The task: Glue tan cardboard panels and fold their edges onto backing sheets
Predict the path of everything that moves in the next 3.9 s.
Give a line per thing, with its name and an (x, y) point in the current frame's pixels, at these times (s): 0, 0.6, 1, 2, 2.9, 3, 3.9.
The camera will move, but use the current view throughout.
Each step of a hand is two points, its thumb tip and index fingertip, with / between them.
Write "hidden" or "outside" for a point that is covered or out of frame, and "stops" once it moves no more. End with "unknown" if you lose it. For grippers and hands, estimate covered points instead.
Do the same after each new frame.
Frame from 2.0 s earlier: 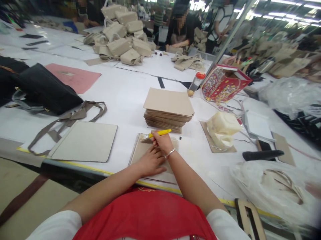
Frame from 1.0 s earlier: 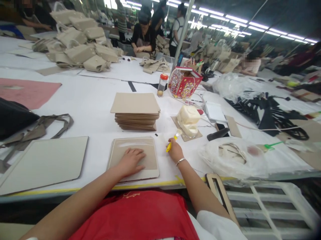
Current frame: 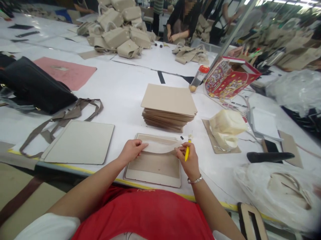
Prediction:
yellow-handled glue brush: (188, 149) (185, 147) (181, 156) (182, 140) (186, 140) (182, 148) (276, 182)
narrow beige strip: (160, 148) (160, 158) (158, 158) (158, 143) (162, 142) stops
left hand: (149, 144)/(142, 151) (147, 144)/(147, 147) (148, 146)/(141, 152) (143, 136)/(137, 141) (147, 144)/(148, 136) (140, 152)/(139, 141) (142, 181)/(156, 179)
right hand: (176, 149)/(182, 146) (174, 149)/(179, 144) (170, 158)/(174, 155) (173, 141)/(177, 138) (175, 144)/(178, 139) (173, 150)/(174, 145) (277, 173)/(256, 166)

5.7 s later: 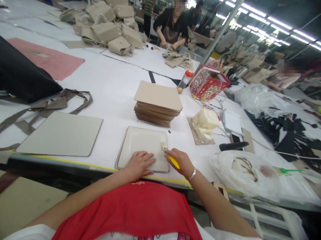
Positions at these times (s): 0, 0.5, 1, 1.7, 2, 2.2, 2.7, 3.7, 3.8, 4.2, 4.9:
yellow-handled glue brush: (170, 156) (154, 139) (139, 146) (154, 74) (182, 78) (195, 78) (204, 114) (190, 119) (193, 129) (181, 153) (172, 145)
tan cardboard panel: (159, 95) (159, 95) (159, 95) (159, 95) (159, 95) (159, 95) (160, 95) (153, 91) (155, 105) (150, 148) (145, 144)
right hand: (166, 156)/(164, 153) (149, 141)/(147, 137) (136, 144)/(135, 145) (151, 73)/(152, 76) (179, 77)/(181, 80) (189, 78)/(189, 81) (199, 113)/(195, 109) (181, 116)/(186, 114) (183, 126)/(188, 125) (174, 152)/(176, 151) (166, 146)/(168, 145)

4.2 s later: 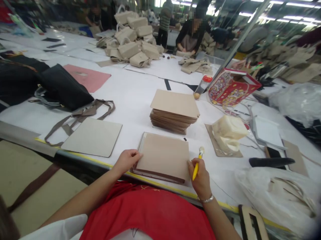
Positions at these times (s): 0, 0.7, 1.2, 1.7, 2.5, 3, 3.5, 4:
yellow-handled glue brush: (198, 164) (187, 155) (188, 156) (187, 156) (184, 155) (174, 144) (163, 133) (195, 144)
left hand: (143, 153)/(139, 159) (141, 149)/(137, 154) (143, 149)/(137, 155) (143, 149)/(138, 154) (140, 151)/(136, 154) (151, 155)/(153, 149) (163, 166)/(165, 157) (162, 166)/(165, 157)
right hand: (189, 162)/(192, 162) (180, 155)/(183, 154) (182, 155)/(183, 155) (182, 156)/(182, 155) (176, 157)/(181, 155) unknown

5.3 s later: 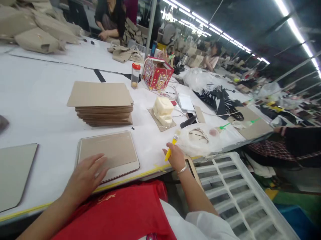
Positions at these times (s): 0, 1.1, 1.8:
yellow-handled glue brush: (172, 146) (183, 136) (131, 144)
left hand: (106, 168)/(107, 159) (137, 164)/(138, 152) (109, 156)/(126, 148)
right hand: (165, 149)/(167, 144) (174, 136)/(176, 134) (123, 153)/(127, 147)

